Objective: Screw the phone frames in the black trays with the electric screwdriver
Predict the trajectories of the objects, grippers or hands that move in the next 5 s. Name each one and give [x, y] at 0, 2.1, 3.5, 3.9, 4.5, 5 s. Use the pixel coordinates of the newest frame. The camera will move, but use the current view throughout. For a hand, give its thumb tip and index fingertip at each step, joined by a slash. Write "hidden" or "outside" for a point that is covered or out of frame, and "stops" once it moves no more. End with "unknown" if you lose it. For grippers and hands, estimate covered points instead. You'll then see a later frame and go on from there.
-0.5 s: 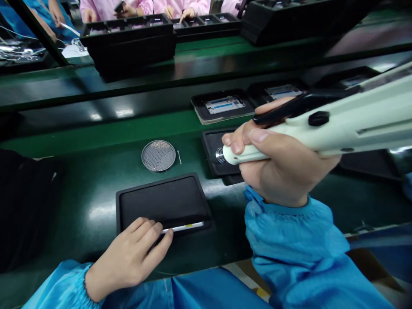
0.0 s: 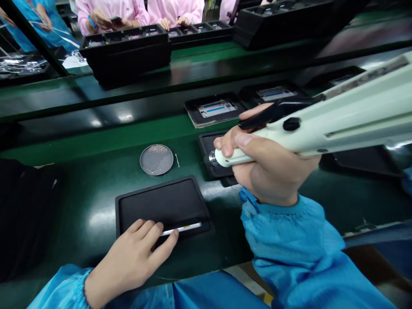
white electric screwdriver: [315, 124] hidden hidden hidden [311, 99] [190, 132]
black tray: [162, 210] [166, 219] [106, 132] stops
phone frame with blue strips: [171, 230] [170, 214] [115, 125] stops
black tray: [216, 110] [216, 110] [193, 112] [188, 116] [158, 205] [161, 215]
phone frame with blue strips: [217, 108] [217, 108] [191, 109] [188, 112] [153, 205] [163, 215]
left hand: [158, 241]/[175, 230] [154, 208]/[160, 200] [176, 129]/[173, 124] [174, 133]/[168, 128] [115, 254]/[120, 246] [157, 225]/[154, 212]

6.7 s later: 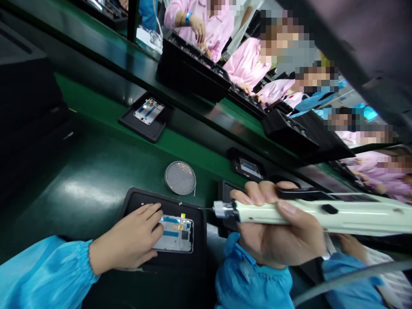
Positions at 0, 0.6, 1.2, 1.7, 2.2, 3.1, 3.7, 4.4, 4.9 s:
white electric screwdriver: [315, 215] [225, 211] [224, 213] [222, 215] [317, 224] [284, 193] stops
phone frame with blue strips: [169, 233] [169, 233] [169, 233] [169, 233] [175, 244] [176, 254] [175, 255] [174, 259] [174, 260]
left hand: [155, 249]/[162, 228] [159, 254]/[162, 227] [159, 253]/[164, 227] [165, 256]/[165, 227] [164, 247]/[175, 240] [157, 255]/[178, 254] [159, 258]/[182, 256] [156, 263]/[185, 260] [158, 265]/[189, 260]
right hand: [271, 198]/[278, 188] [188, 204]/[191, 196] [187, 205]/[191, 198] [184, 208]/[188, 204] [258, 197]/[267, 193] [249, 186]/[253, 185] [250, 186]/[252, 185] [251, 188]/[254, 185] [252, 189]/[254, 186]

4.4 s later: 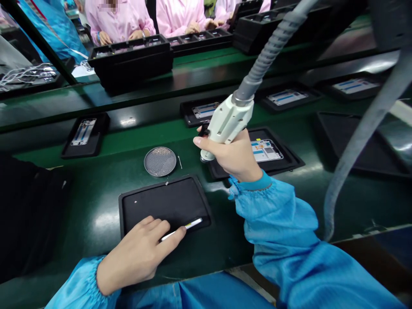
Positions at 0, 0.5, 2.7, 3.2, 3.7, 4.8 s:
white electric screwdriver: [227, 124] [226, 125] hidden [227, 131] [223, 132] [298, 102]
black tray: [165, 210] [165, 210] [160, 218] [125, 146] [144, 126] [129, 129]
phone frame with blue strips: [174, 232] [173, 232] [162, 223] [121, 142] [145, 124] [133, 125]
black tray: [203, 112] [203, 112] [203, 112] [203, 112] [203, 112] [170, 125]
phone frame with blue strips: [205, 111] [205, 111] [205, 111] [205, 111] [205, 111] [168, 122]
left hand: [158, 241]/[183, 228] [159, 241]/[185, 226] [129, 213]/[134, 208] [104, 146]/[98, 143] [136, 128]/[130, 125] [145, 158]/[147, 156]

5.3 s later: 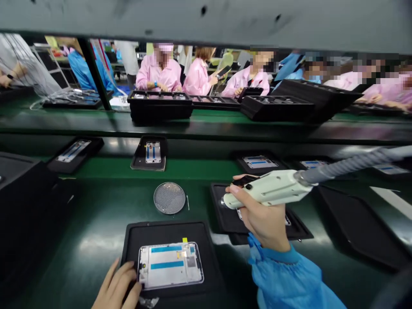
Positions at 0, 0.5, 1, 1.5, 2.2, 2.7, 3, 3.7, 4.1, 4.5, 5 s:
white electric screwdriver: [267, 190] [196, 179] [180, 184] [180, 184] [225, 185] [192, 215] [188, 216] [187, 217] [186, 217] [188, 221] [190, 222]
black tray: [181, 209] [170, 257] stops
phone frame with blue strips: [181, 207] [170, 256] stops
right hand: [230, 183]/[238, 178] [173, 181]/[177, 176] [161, 188]/[166, 184] [160, 188]/[166, 185] [210, 181]/[217, 173] [176, 219]/[174, 209] [174, 220]/[171, 210] [173, 222]/[170, 212] [172, 222]/[169, 212] [172, 225]/[169, 217] [172, 225]/[170, 218]

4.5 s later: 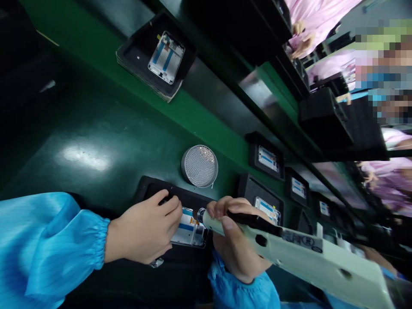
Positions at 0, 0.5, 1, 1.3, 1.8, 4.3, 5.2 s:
white electric screwdriver: [296, 252] [290, 250] outside outside outside [366, 228] [364, 216]
black tray: [175, 222] [175, 222] [175, 222] [175, 222] [175, 222] [177, 112] [188, 86]
phone frame with blue strips: [182, 227] [182, 227] [198, 254] [197, 252] [192, 252] [172, 107] [188, 84]
black tray: [266, 157] [266, 157] [266, 157] [266, 157] [266, 157] [266, 157] [267, 138]
phone frame with blue strips: [267, 158] [267, 158] [267, 158] [267, 158] [267, 158] [267, 158] [269, 139]
left hand: [176, 243]/[180, 216] [176, 245]/[178, 213] [184, 263]/[198, 255] [187, 264]/[197, 256] [183, 260]/[201, 257] [173, 106]/[170, 94] [229, 146]/[231, 136]
right hand: [222, 215]/[231, 210] [221, 214]/[230, 210] [403, 253]/outside [399, 255]/outside [394, 252]/[406, 245] [347, 206]/[332, 192] [350, 207]/[332, 189]

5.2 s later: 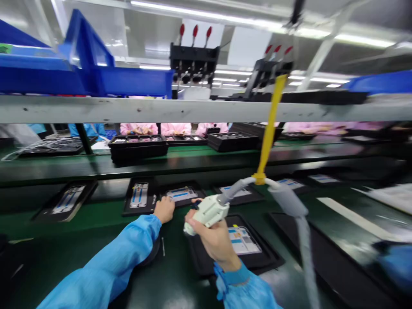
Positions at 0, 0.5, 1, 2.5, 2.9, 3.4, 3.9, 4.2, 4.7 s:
white electric screwdriver: [207, 213] [245, 208] [218, 220] [160, 227] [179, 234] [160, 264] [158, 267] [157, 269] [152, 275]
black tray: [182, 194] [164, 219] outside outside stops
phone frame with blue strips: [182, 194] [164, 216] outside outside stops
left hand: [176, 211]/[174, 203] [132, 246]/[140, 240] outside outside outside outside outside outside outside
right hand: [189, 216]/[190, 209] [224, 203]/[216, 202] [193, 220]/[198, 211] [146, 233]/[149, 225] [170, 232]/[175, 219] [146, 273]/[147, 261] [143, 276]/[144, 264] [143, 277]/[143, 266] [139, 282]/[138, 273]

